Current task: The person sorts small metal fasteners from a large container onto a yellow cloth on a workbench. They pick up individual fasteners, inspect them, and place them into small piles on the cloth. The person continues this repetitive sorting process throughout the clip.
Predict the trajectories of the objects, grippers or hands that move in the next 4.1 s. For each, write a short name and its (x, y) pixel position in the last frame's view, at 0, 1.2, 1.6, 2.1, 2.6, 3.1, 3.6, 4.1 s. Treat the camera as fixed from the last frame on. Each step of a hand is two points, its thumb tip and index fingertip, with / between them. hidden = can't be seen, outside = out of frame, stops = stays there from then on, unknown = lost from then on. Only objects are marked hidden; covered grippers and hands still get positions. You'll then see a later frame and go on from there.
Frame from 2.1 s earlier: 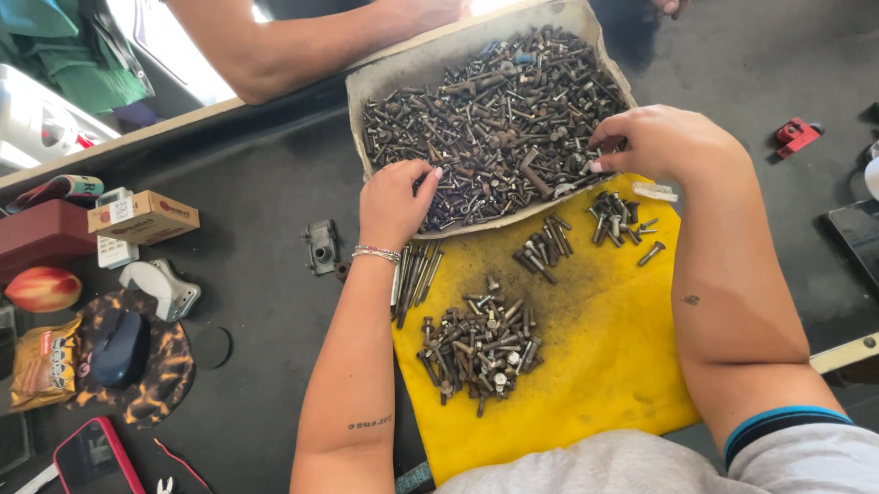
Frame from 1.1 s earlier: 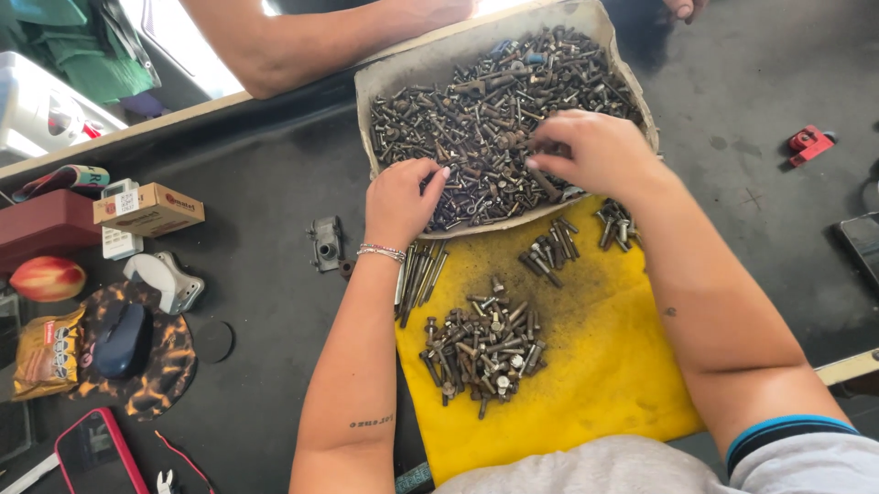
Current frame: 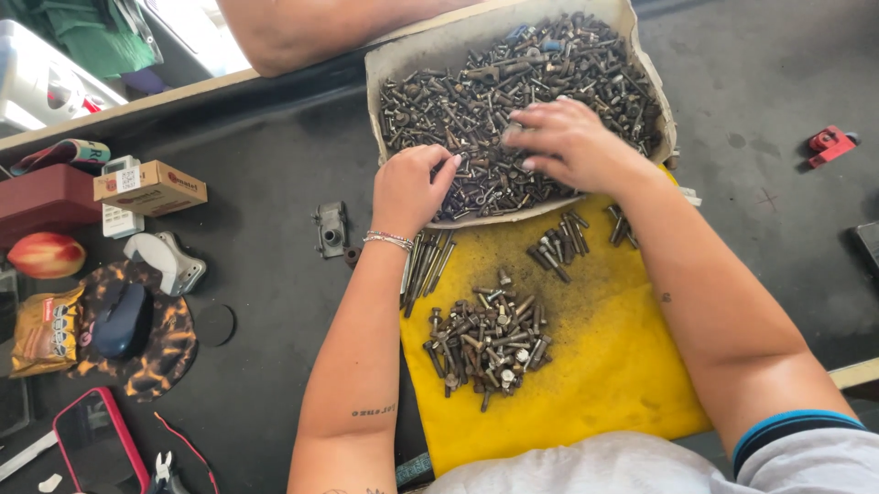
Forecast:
short dark metal bolt: hidden hidden hidden hidden (536, 151) (576, 191) (588, 182) (625, 203)
right hand: (519, 164)/(503, 140) (549, 142)/(548, 129) (542, 147)/(539, 130) (536, 152)/(534, 137) (539, 163)/(538, 144) (579, 190)/(560, 180) (593, 179)/(573, 173) (642, 199)/(626, 201)

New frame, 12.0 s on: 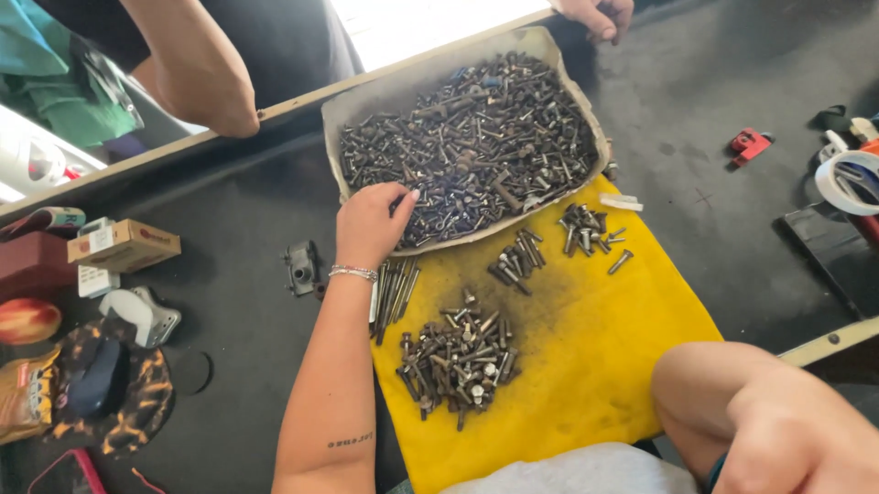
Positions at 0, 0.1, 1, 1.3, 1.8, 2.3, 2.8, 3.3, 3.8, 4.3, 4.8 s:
left hand: (414, 194)/(411, 198) (413, 194)/(410, 201) (416, 197)/(409, 205) (412, 196)/(408, 209) (412, 199)/(409, 210) (412, 198)/(409, 211) (413, 197)/(409, 214) (413, 196)/(410, 213) (413, 195)/(411, 210) (380, 182)/(400, 165) (384, 189)/(401, 172)

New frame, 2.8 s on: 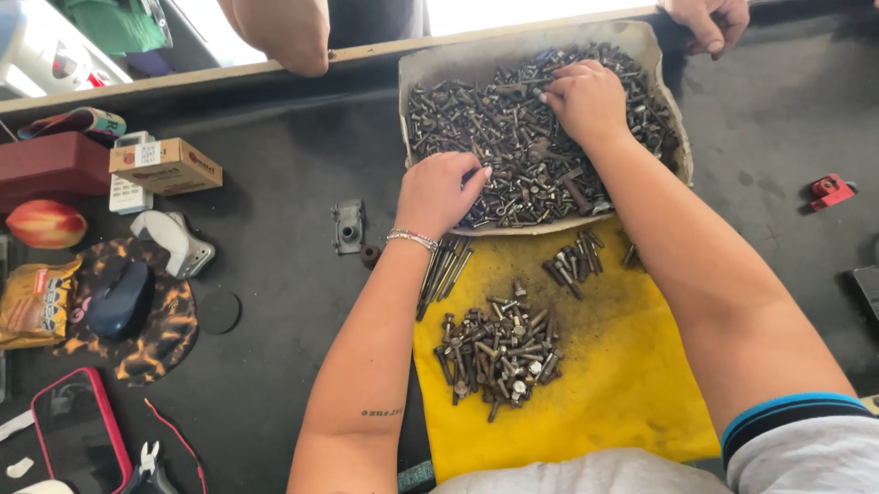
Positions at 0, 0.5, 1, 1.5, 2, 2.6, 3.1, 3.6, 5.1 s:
left hand: (485, 168)/(474, 185) (486, 168)/(476, 185) (487, 166)/(478, 182) (468, 145)/(486, 132) (474, 153)/(487, 139) (404, 128)/(437, 124) (431, 122)/(447, 129) (474, 171)/(479, 157) (466, 171)/(476, 171)
right hand: (542, 95)/(548, 89) (547, 97)/(551, 94) (542, 95)/(551, 89) (524, 288)/(513, 267) (550, 279)/(542, 228) (554, 284)/(548, 236) (560, 278)/(548, 240) (556, 280)/(550, 245) (554, 281)/(549, 247)

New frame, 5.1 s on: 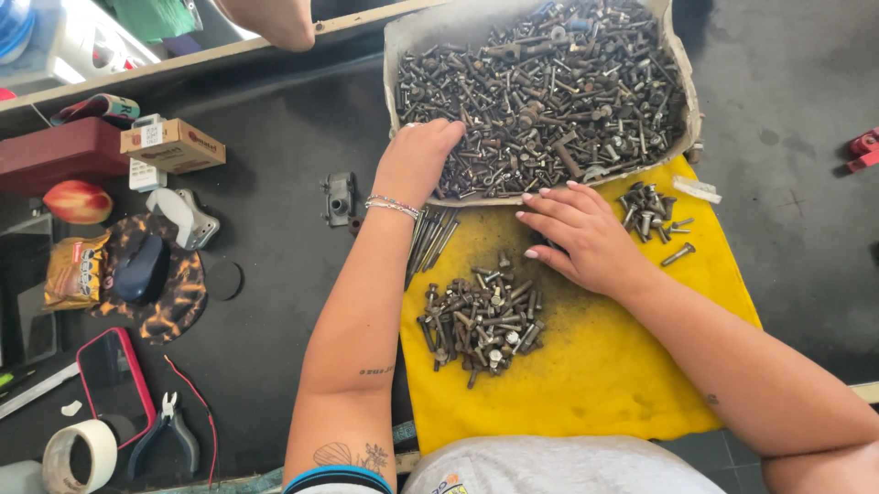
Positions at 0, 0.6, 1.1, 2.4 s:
left hand: (444, 140)/(454, 140) (447, 149)/(460, 119) (454, 160)/(459, 147) (436, 112)/(440, 110)

